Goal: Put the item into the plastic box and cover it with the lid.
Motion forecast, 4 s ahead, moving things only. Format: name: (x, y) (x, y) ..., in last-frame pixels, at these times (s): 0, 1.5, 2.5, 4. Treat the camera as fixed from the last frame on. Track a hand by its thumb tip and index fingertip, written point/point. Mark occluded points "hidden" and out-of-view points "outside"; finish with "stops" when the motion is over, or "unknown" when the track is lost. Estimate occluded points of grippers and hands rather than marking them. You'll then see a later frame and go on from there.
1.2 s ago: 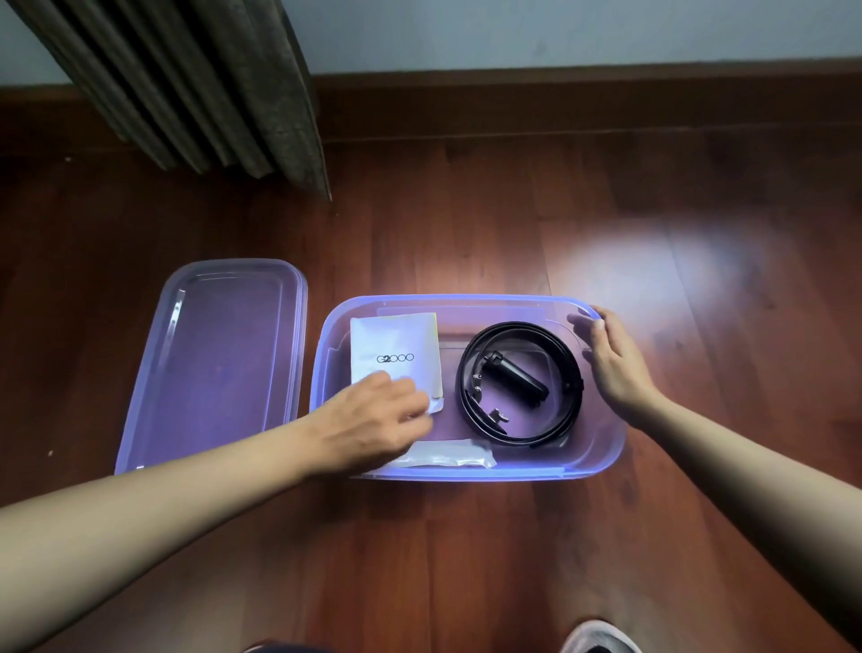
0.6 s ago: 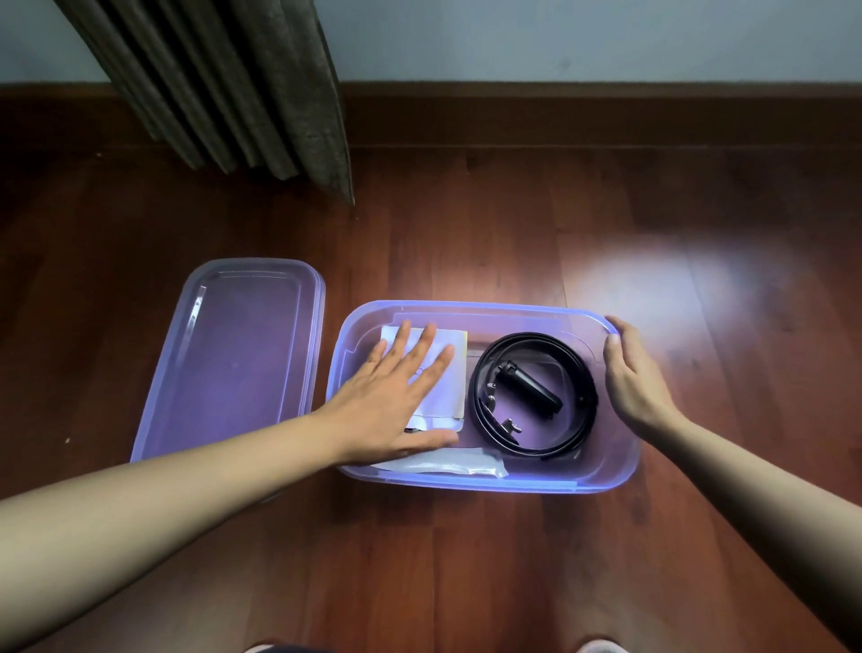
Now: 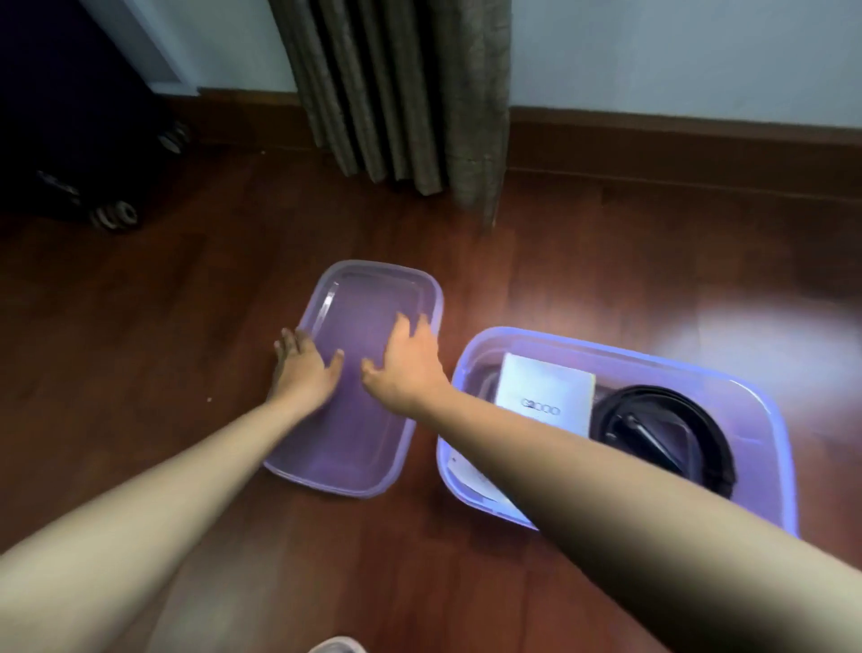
translucent purple lid: (357, 377) (541, 379) (613, 450) (615, 442)
left hand: (337, 353)/(291, 334) (556, 282)/(533, 270) (575, 342)/(542, 291) (487, 319)/(490, 346)
right hand: (364, 357)/(404, 312) (710, 289)/(722, 283) (766, 437)/(795, 420) (809, 410)/(751, 417)

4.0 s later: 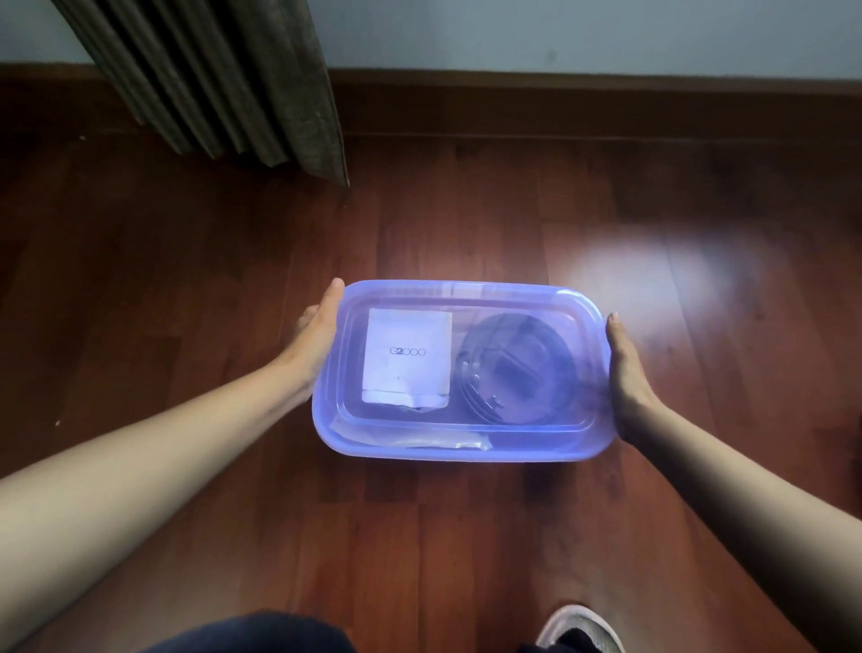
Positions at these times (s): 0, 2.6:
translucent purple lid: (465, 370) outside
translucent purple plastic box: (465, 378) outside
white G2000 packet: (407, 358) outside
left hand: (339, 280)/(354, 307) outside
right hand: (610, 312)/(585, 329) (41, 218)/(31, 159)

